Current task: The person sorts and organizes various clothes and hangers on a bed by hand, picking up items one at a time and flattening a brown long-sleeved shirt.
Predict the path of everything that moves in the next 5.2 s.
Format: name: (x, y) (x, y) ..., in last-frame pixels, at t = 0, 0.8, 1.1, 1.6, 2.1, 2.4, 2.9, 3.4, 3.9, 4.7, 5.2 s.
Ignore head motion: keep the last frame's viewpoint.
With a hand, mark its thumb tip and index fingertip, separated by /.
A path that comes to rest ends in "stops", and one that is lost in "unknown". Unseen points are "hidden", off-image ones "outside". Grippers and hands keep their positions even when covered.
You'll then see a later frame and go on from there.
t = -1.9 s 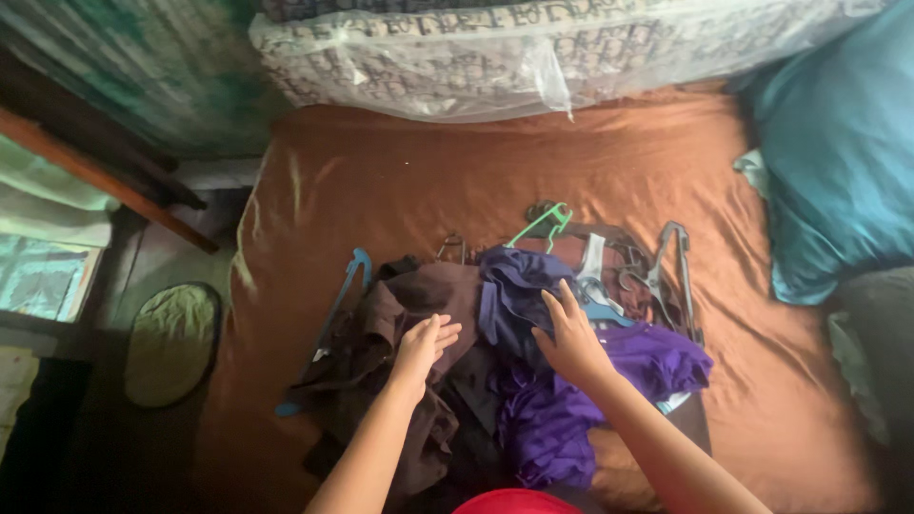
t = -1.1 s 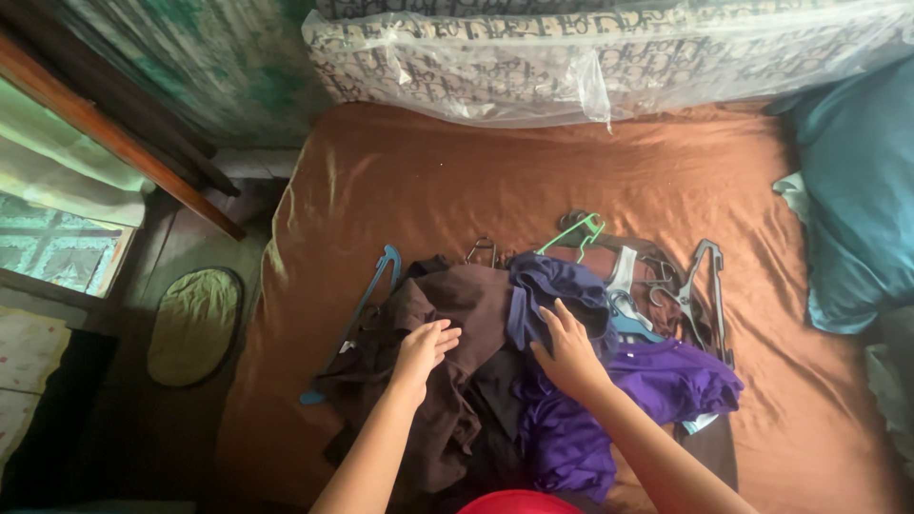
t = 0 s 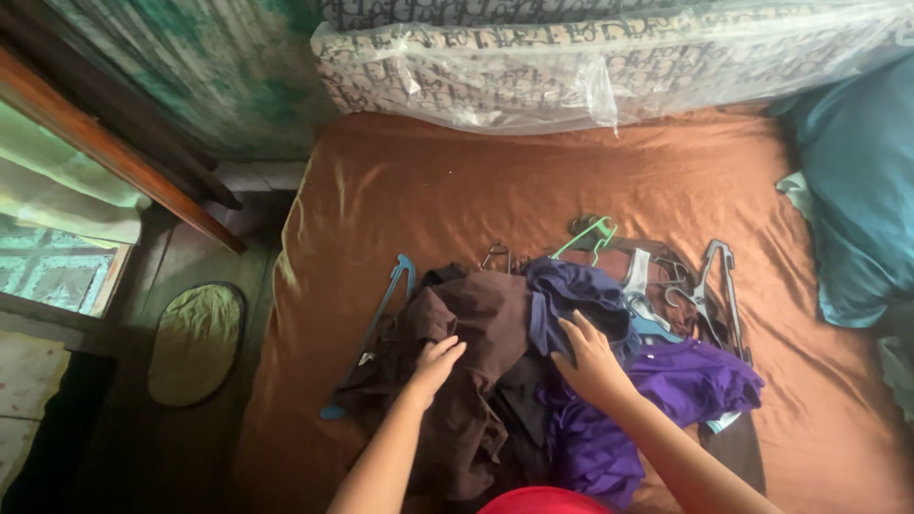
brown garment: (460, 357) (542, 340) (549, 344) (569, 300) (531, 321) (495, 321) (511, 345) (525, 331) (523, 342) (518, 346) (504, 349)
black plastic hanger: hidden hidden hidden (559, 232) (573, 273) (613, 249) (512, 192) (428, 187) stops
large blue hanger: (377, 328) (377, 328) (377, 328) (377, 328) (377, 328) (377, 328) (377, 328) (377, 328) (374, 329) (355, 309) (333, 282)
left hand: (459, 347)/(454, 340) (484, 328)/(463, 319) (497, 367)/(506, 367) (499, 305)/(497, 300) (471, 311)/(479, 298) (420, 312)/(427, 312) (460, 361)/(447, 363) (465, 330)/(483, 340) (380, 395)/(373, 385) (356, 337)/(337, 348) (315, 337)/(311, 335)
right hand: (555, 359)/(563, 318) (593, 331)/(582, 314) (598, 336)/(595, 313) (611, 317)/(599, 298) (647, 287)/(644, 274) (719, 270)/(711, 266) (599, 236)/(599, 228) (521, 355)/(513, 320) (582, 349)/(591, 329) (551, 344)/(564, 321) (536, 344)/(542, 303)

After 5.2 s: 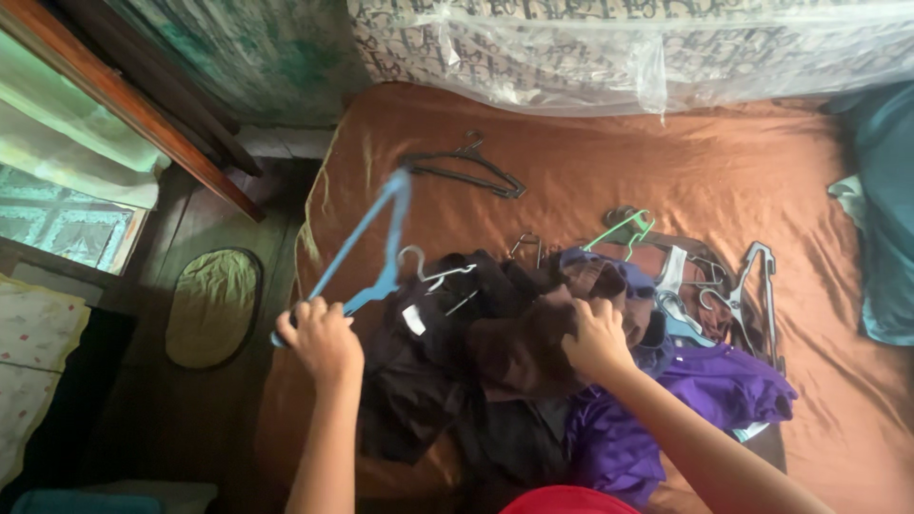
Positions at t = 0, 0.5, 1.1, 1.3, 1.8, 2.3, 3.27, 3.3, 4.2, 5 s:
brown garment: (543, 343) (587, 347) stops
large blue hanger: (364, 260) (515, 201) (530, 250) (522, 255) (530, 247) (468, 158) stops
black garment with white tag: (426, 343) (506, 310) (491, 321) (491, 321) (491, 321) (494, 314) (536, 270) (544, 266) (551, 332) (512, 333)
thin dark gray hanger: (440, 281) hidden hidden hidden hidden hidden (498, 229) (499, 224) (546, 285) (579, 231)
left hand: (343, 314)/(338, 312) (470, 288)/(459, 280) (482, 289)/(490, 303) (456, 282)/(472, 312) (405, 294)/(421, 316) (478, 332)/(455, 338) (459, 279)/(448, 291) (458, 277)/(450, 288) (482, 301)/(476, 318) (463, 320)/(450, 337)
right hand: (567, 339)/(575, 297) (540, 279)/(565, 245) (574, 278)/(605, 242) (606, 258)/(633, 216) (646, 261)/(636, 256) (603, 230)/(584, 232) (577, 303)/(572, 284) (576, 296)/(571, 275) (660, 273)/(647, 272) (675, 276)/(662, 273)

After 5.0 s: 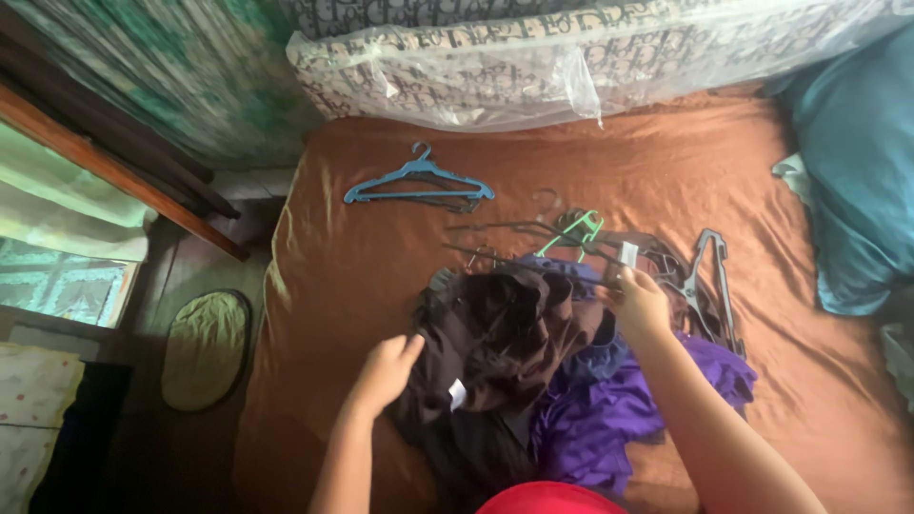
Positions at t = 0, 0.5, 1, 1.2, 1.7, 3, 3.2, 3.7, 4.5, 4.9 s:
brown garment: (540, 340) (540, 340) (508, 374) (511, 363) (521, 361) (831, 276) (781, 233) stops
black garment with white tag: (457, 343) (456, 344) (507, 322) (511, 287) (571, 282) outside (861, 374) stops
thin dark gray hanger: (540, 236) (433, 154) stops
navy blue shorts: (586, 321) (586, 321) (586, 321) (586, 321) (586, 321) (586, 321) (586, 321) (586, 321) (743, 259) (898, 264)
left hand: (419, 335)/(411, 354) (433, 338)/(424, 348) (487, 310)/(507, 299) (467, 290)/(479, 276) (520, 356)/(516, 349) (539, 369)/(529, 359) (537, 369)/(527, 357) (495, 376)/(482, 361) (458, 363)/(439, 340) (448, 354)/(433, 339)
right hand: (626, 270)/(616, 268) (536, 270)/(524, 266) (514, 338)/(503, 302) (564, 287)/(550, 268) (639, 289)/(635, 259) (895, 248)/outside (733, 299)/(736, 295) (579, 377)/(563, 337) (815, 242)/(825, 239) (778, 283)/(837, 254)

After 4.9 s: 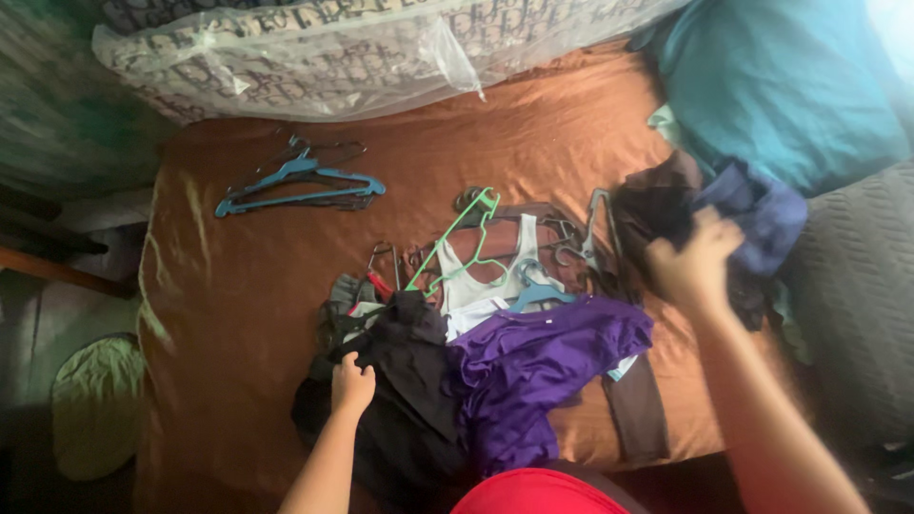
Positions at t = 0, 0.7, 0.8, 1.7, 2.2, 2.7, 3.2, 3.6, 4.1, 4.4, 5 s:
navy blue shorts: (750, 217) (709, 249) stops
black pants: (397, 393) (397, 393) (382, 397) (340, 357) (400, 212) (425, 248) (423, 358) (420, 363) (393, 424) (390, 419) (415, 420)
large black hanger: hidden hidden hidden (382, 215) (383, 169) (384, 121) (449, 286) (458, 289) (460, 276) (491, 272) (504, 281)
left hand: (371, 366)/(354, 353) (357, 385)/(312, 376) (357, 391)/(324, 385) (284, 256)/(269, 242) (287, 159)/(284, 144) (334, 240)/(329, 224) (373, 340)/(365, 333) (348, 347)/(339, 337) (358, 334)/(364, 332) (340, 334)/(346, 338) (415, 320)/(394, 295)
right hand: (661, 244)/(706, 209) (545, 352)/(538, 339) (545, 351)/(538, 339) (452, 290)/(505, 235) (482, 310)/(472, 284) (492, 301)/(510, 279) (540, 263)/(549, 259) (546, 265)/(537, 266) (527, 268)/(505, 257) (563, 261)/(541, 263) (576, 262)/(556, 264)

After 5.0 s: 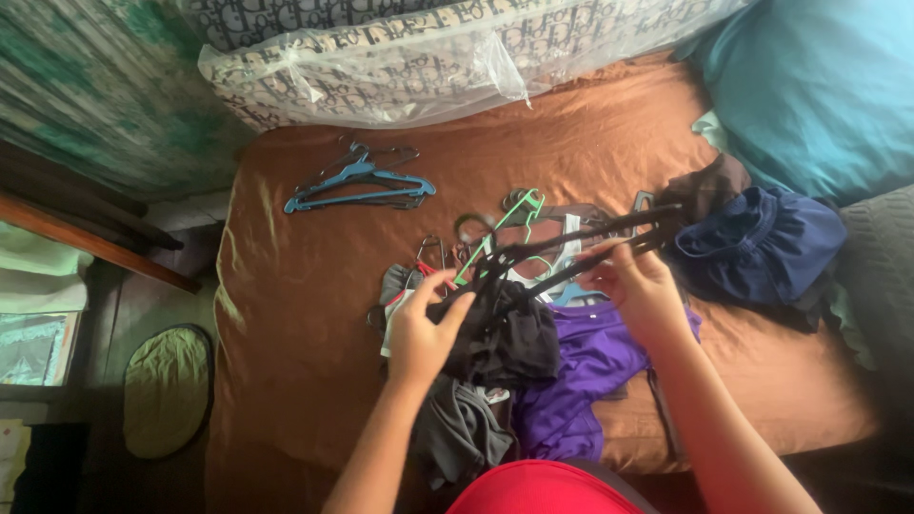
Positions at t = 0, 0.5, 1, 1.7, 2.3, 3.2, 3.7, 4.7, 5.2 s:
black pants: (497, 336) (495, 328) (487, 332) (495, 329) (501, 330) (474, 309) (505, 322) (823, 189) (778, 183)
large black hanger: (557, 254) (597, 269) (628, 262) (635, 252) (604, 243) (708, 194) (708, 194) (708, 194) (663, 197)
left hand: (469, 296)/(450, 273) (462, 292)/(453, 290) (416, 286)/(418, 283) (459, 316)/(449, 314) (482, 303)/(481, 317) (439, 265)/(448, 251) (495, 305)/(477, 279) (553, 308)/(554, 299) (509, 309)/(513, 310)
right hand: (622, 247)/(602, 250) (603, 280)/(586, 273) (661, 263)/(640, 262) (745, 280)/(717, 277) (707, 275)/(683, 273) (484, 346)/(488, 296) (531, 302)/(507, 257) outside (715, 233)/(721, 230)

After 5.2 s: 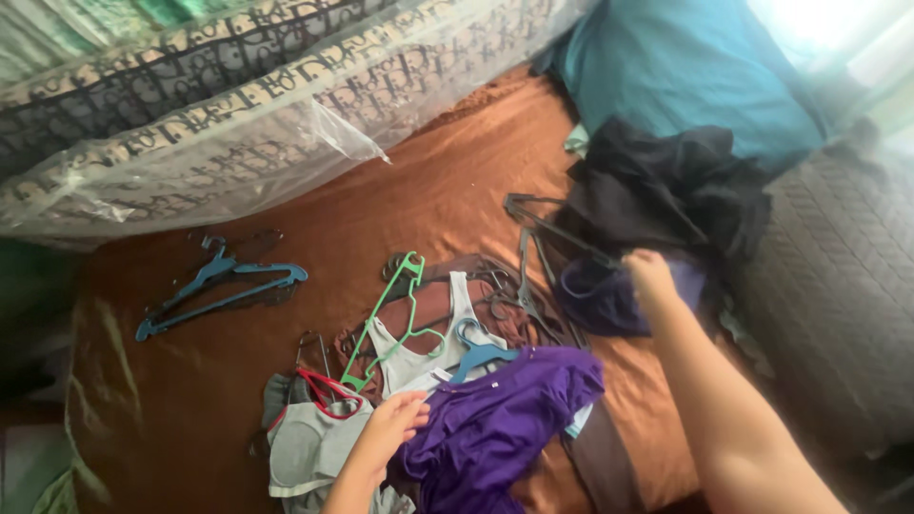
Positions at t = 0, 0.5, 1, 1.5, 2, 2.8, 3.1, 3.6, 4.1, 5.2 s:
large black hanger: (564, 236) (571, 225) (561, 239) (551, 243) (357, 354) (235, 326) stops
purple shirt: (497, 414) (497, 414) (497, 414) (497, 414) (497, 414) (497, 414) (497, 414) (464, 455) (438, 408) (480, 443)
white shirt: (426, 383) (426, 383) (426, 383) (426, 383) (426, 383) (426, 383) (426, 383) hidden hidden (422, 425)
blue hanger with wide neck: (483, 356) (483, 356) (483, 356) (483, 356) (483, 356) (483, 356) (483, 356) (470, 383) hidden (529, 393)
left hand: (414, 404)/(425, 398) (402, 402)/(413, 399) (393, 414)/(403, 409) (383, 412)/(395, 411) (396, 371)/(400, 377) (315, 413)/(328, 410) (319, 477)/(336, 467) (355, 453)/(357, 443) (343, 427)/(375, 421) (389, 486)/(398, 487)
right hand: (626, 261)/(632, 255) (632, 252)/(634, 256) (616, 264)/(619, 269) (584, 273)/(583, 277) (463, 378)/(466, 386) (484, 394)/(484, 390) (520, 417)/(527, 381) (479, 435)/(471, 419) (407, 450)/(376, 451) (516, 439)/(508, 420)

